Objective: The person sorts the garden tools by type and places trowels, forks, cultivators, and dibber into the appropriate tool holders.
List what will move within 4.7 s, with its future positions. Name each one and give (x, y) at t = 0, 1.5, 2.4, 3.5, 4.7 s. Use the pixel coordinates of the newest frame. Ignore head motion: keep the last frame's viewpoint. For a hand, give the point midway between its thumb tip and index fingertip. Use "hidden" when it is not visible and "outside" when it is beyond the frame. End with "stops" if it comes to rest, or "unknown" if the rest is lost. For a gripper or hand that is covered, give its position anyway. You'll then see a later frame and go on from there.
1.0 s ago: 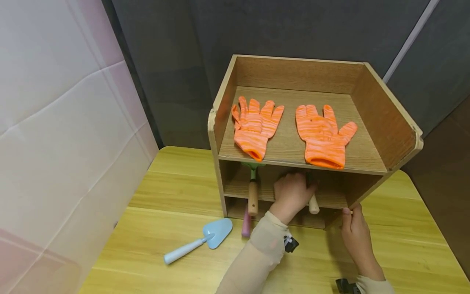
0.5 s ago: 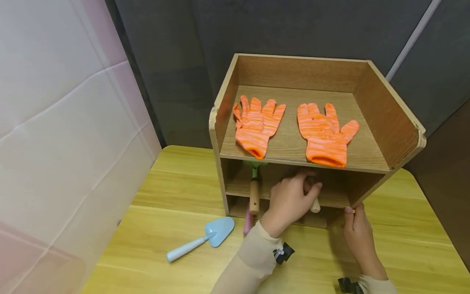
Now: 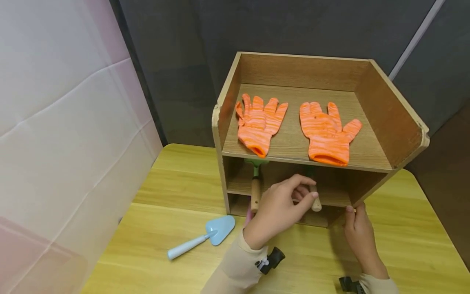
left hand: (305, 189) (207, 205) (193, 231) (193, 242) (199, 246)

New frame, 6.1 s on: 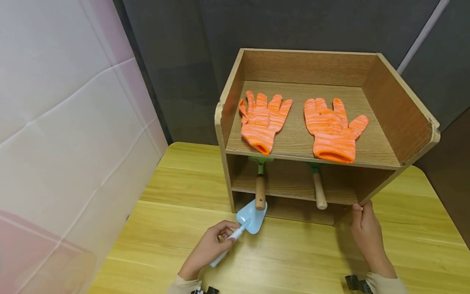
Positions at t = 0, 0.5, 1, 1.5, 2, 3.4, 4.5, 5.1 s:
light blue trowel: (243, 226) (255, 224) (271, 219) (279, 218) (284, 216) (298, 212) (304, 218) (304, 219)
left hand: (228, 232) (240, 227) (255, 224) (266, 223) (274, 219) (290, 209) (292, 201) (292, 201)

